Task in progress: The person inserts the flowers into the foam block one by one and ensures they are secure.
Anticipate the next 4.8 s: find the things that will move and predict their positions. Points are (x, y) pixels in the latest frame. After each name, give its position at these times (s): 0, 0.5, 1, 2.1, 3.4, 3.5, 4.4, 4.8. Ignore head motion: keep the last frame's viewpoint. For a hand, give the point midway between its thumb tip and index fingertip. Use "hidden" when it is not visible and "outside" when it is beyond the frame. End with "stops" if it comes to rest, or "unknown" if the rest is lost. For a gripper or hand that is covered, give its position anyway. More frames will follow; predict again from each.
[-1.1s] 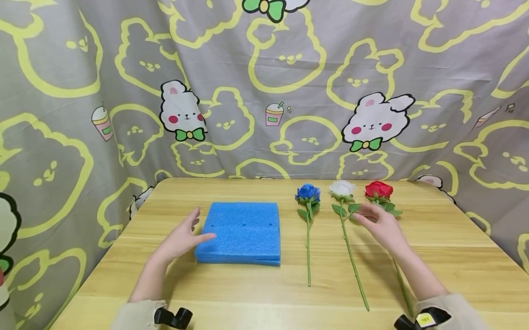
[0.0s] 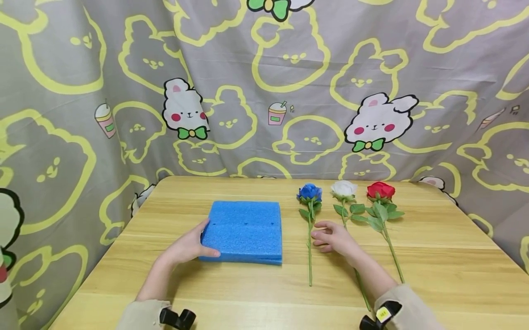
blue artificial rose: (310, 222) (310, 222) (308, 222) (305, 221) (305, 190) (305, 187) (272, 163) (255, 159)
right hand: (314, 231) (311, 233) (310, 237) (305, 235) (301, 215) (299, 213) (267, 195) (250, 190)

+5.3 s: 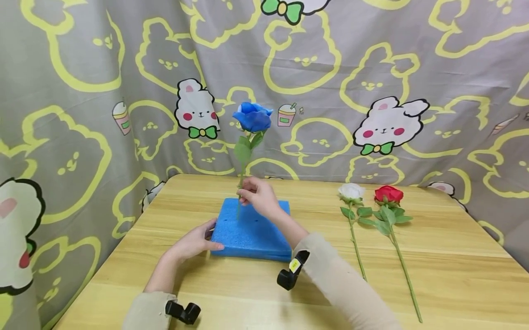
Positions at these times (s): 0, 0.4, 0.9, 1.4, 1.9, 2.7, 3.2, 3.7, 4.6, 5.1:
blue artificial rose: (245, 164) (232, 168) (228, 170) (226, 174) (223, 178) stops
right hand: (237, 190) (227, 192) (224, 194) (223, 200) (222, 205) (222, 206) (222, 207) (230, 204) (265, 210) (305, 215)

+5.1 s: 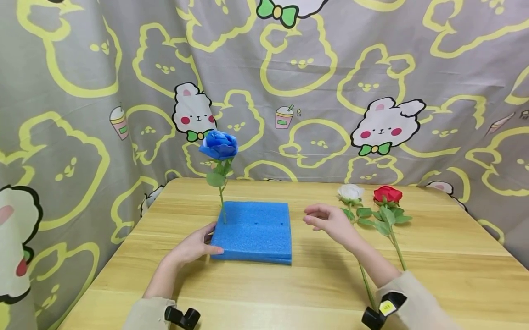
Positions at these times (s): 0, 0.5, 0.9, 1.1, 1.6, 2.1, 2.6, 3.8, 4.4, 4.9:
right hand: (305, 217) (343, 215) (358, 223) (361, 227) (362, 239) (359, 245) (355, 246) (361, 246) (358, 243) (355, 240)

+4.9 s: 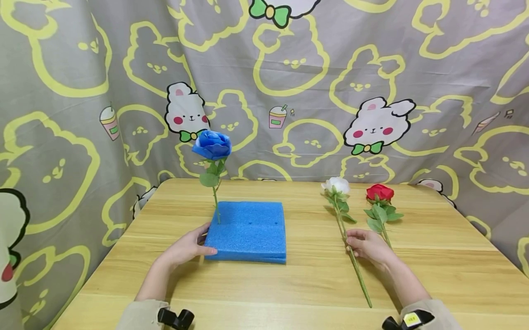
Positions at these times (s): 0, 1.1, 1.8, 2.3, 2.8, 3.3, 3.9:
white artificial rose: (343, 229) (335, 209) (330, 181) (317, 167) (302, 158) (286, 149) (271, 146)
right hand: (348, 238) (338, 225) (327, 216) (312, 205) (295, 200) (280, 192) (263, 192)

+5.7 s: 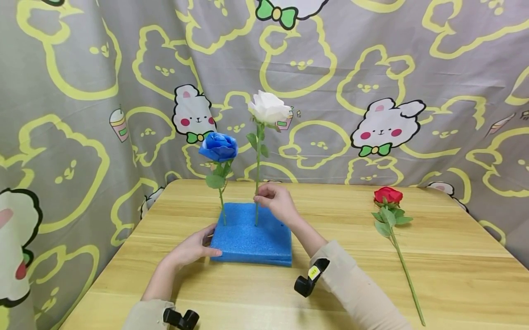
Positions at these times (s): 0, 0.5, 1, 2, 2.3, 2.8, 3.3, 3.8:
right hand: (255, 197) (253, 198) (251, 203) (252, 204) (254, 201) (265, 202) (293, 203) (334, 205)

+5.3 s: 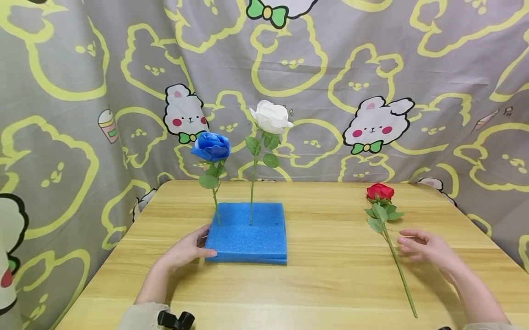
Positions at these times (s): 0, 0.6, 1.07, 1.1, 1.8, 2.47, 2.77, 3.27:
red artificial rose: (387, 235) (387, 235) (387, 235) (387, 235) (390, 235) (394, 228) (395, 220) (394, 218)
right hand: (404, 238) (400, 249) (396, 250) (396, 250) (401, 250) (398, 250) (402, 242) (398, 238)

